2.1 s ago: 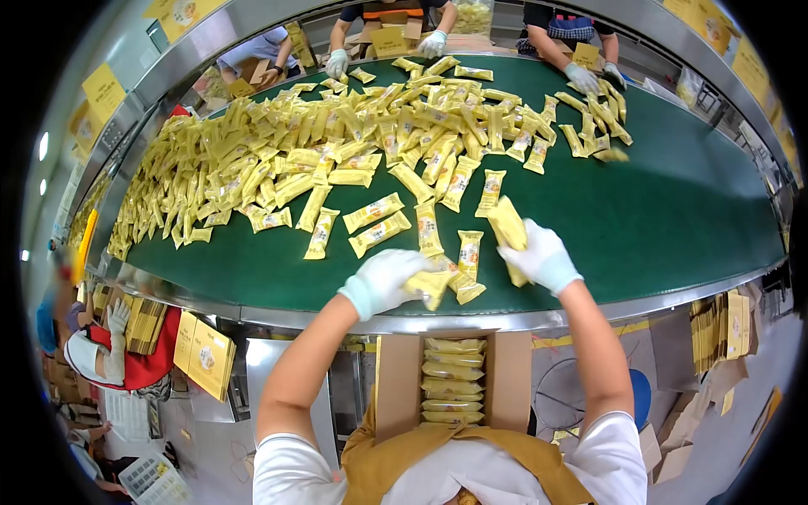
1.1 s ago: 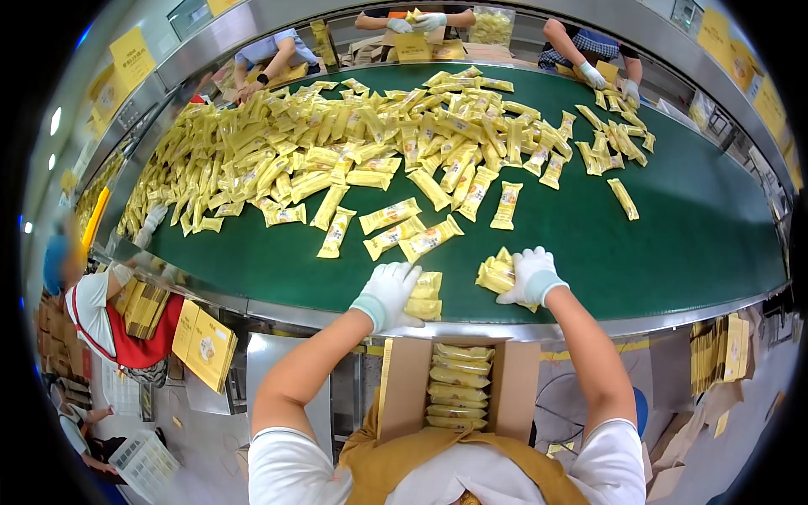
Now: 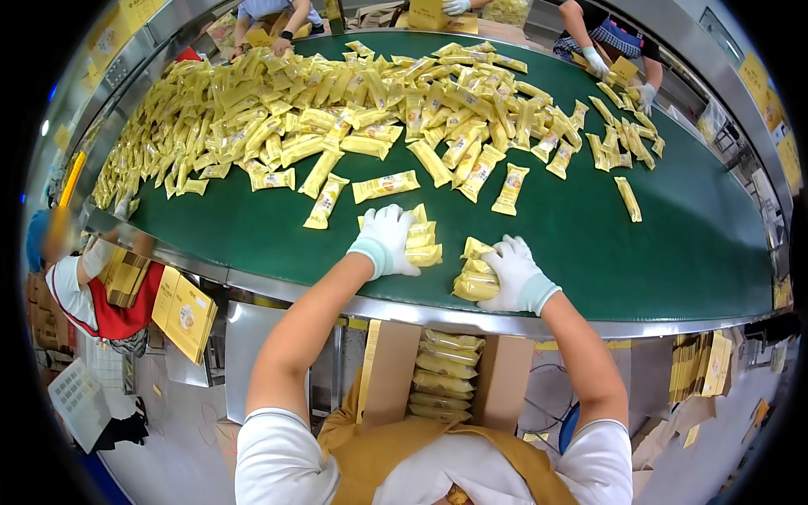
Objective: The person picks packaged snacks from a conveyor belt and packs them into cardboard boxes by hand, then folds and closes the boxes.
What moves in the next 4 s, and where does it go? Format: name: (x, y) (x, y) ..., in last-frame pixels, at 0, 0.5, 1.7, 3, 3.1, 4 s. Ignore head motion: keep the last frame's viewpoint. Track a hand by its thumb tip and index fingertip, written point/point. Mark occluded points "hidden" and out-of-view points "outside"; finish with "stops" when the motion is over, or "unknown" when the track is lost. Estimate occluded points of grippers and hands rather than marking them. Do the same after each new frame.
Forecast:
bunch of yellow snack packets: (417, 239) (428, 266) (461, 367) (447, 375) stops
bunch of yellow snack packets: (478, 271) (484, 274) (467, 374) (452, 388) (452, 388) hidden
yellow snack packet: (326, 202) (326, 202) (326, 202) (326, 202) (326, 202) (381, 247)
yellow snack packet: (385, 187) (385, 187) (385, 187) (385, 187) (385, 187) (453, 239)
left hand: (415, 272)/(405, 215) (425, 299)/(426, 229) (464, 427)/(473, 323) (397, 324)/(417, 304) (371, 241)/(372, 217) (442, 286)/(454, 242)
right hand: (484, 303)/(484, 257) (485, 308)/(499, 243) (446, 411)/(421, 382) (506, 355)/(490, 345) (523, 269)/(514, 258) (496, 284)/(497, 254)

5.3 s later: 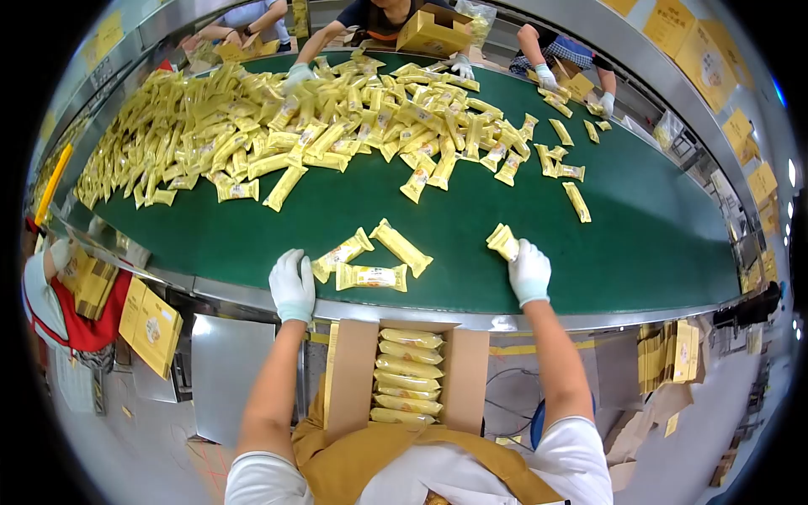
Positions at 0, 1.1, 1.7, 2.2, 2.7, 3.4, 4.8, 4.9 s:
open cardboard box of snacks: (408, 377) (408, 377) (408, 377) (408, 377) (408, 377) (413, 400) outside hidden
bunch of yellow snack packets: (504, 242) (397, 255) (458, 265) (394, 401) (388, 408) (412, 416) outside hidden
yellow snack packet: (401, 247) (401, 261) (458, 278) hidden hidden hidden hidden hidden
left hand: (304, 260)/(300, 253) (304, 260)/(299, 254) (305, 260)/(299, 255) (306, 259)/(302, 256) (306, 258)/(303, 256) (314, 292)/(292, 270) outside outside
right hand: (510, 259)/(522, 245) (403, 287)/(415, 241) (453, 300)/(482, 231) (414, 426)/(394, 367) (398, 431)/(391, 382) (481, 355)/(479, 345) outside outside

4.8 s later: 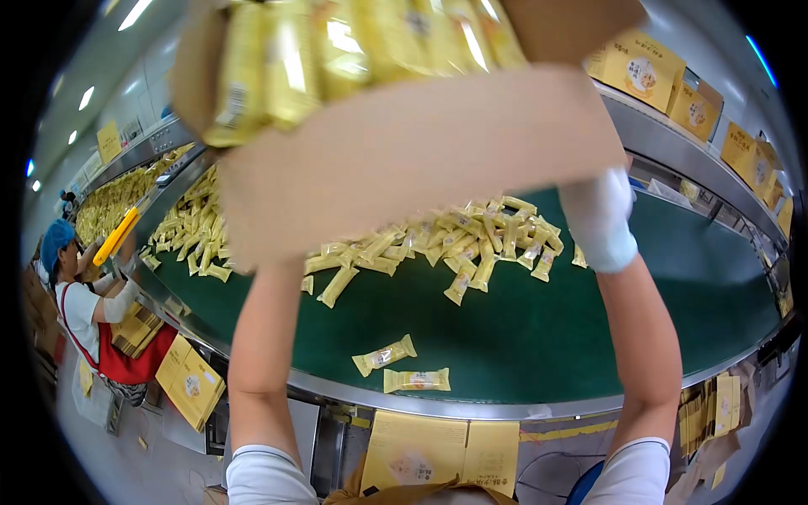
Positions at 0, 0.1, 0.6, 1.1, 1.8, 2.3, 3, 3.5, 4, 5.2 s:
open cardboard box of snacks: (398, 120) (363, 63) (363, 66) (463, 6) (463, 6) (463, 6) (463, 6) (463, 6) hidden hidden
yellow folding carton: (442, 454) (442, 454) (442, 454) (442, 454) (443, 463) (444, 463) (526, 427) (522, 348) (544, 232) (563, 224)
bunch of yellow snack packets: (347, 63) (248, 37) hidden hidden hidden hidden hidden hidden hidden hidden
left hand: (324, 129)/(300, 114) (291, 101)/(282, 91) (320, 54)/(303, 39) (362, 408)/(372, 393) (383, 435)/(363, 414) (389, 455)/(365, 434) (380, 433)/(372, 409) (383, 384)/(372, 367) (377, 372)/(369, 359) (357, 339)/(345, 313)
right hand: (584, 134)/(556, 87) (499, 72)/(480, 37) (411, 73)/(438, 25) (501, 404)/(500, 392) (501, 447)/(516, 434) (518, 456)/(520, 439) (562, 476)/(571, 454) (517, 374)/(515, 355) (545, 239)/(542, 235) (589, 249)/(593, 243)

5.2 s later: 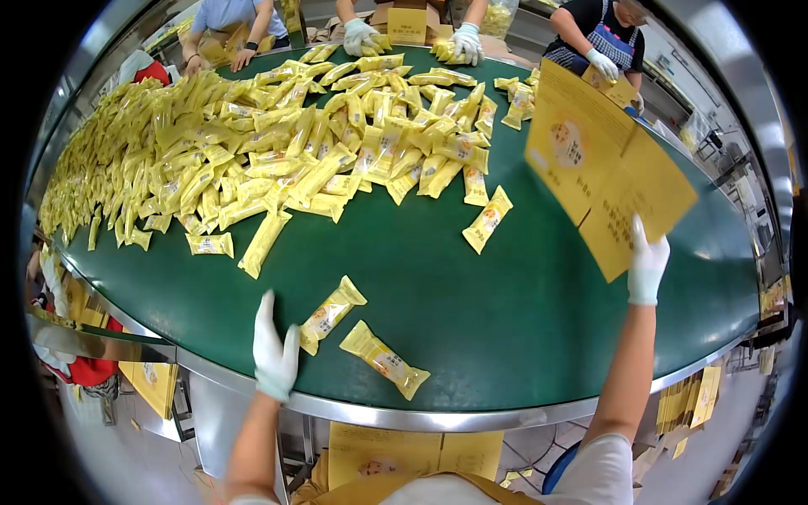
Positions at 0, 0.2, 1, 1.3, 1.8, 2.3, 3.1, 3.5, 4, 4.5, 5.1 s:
yellow folding carton: (603, 170) (583, 177) (480, 144) (481, 225) (515, 341) (466, 496) outside outside outside outside (433, 486)
yellow snack packet: (330, 314) (330, 314) (330, 314) (330, 314) (323, 346) (328, 362) stops
heap of yellow snack packets: (436, 158) (436, 158) (429, 210) (432, 277) (423, 302) (419, 295) stops
left hand: (290, 330)/(269, 295) (289, 238)/(264, 217) (389, 199)/(381, 163) (380, 280)/(373, 237) (390, 402)/(335, 341) outside outside outside/(404, 504) outside/(466, 502) outside/(437, 502) (383, 448)/(388, 445)
right hand: (634, 216)/(637, 205) (615, 237)/(620, 220) (523, 201)/(526, 180) (539, 285)/(543, 264) (551, 424)/(560, 408) (548, 504)/(563, 473) outside/(559, 484) outside (487, 487)/(540, 447) (540, 485)/(557, 447) outside/(498, 496)

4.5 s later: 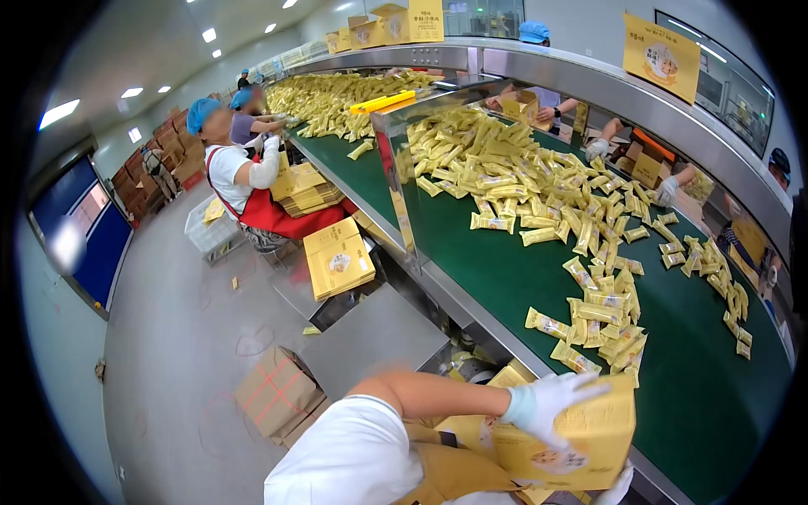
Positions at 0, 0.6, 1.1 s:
yellow folding carton: (562, 432) (549, 439) (544, 437)
left hand: (557, 447)/(605, 385) (521, 409)/(518, 415) (527, 404)/(532, 396)
right hand: (620, 460)/(635, 450) (573, 451)/(616, 425) (578, 454)/(613, 439)

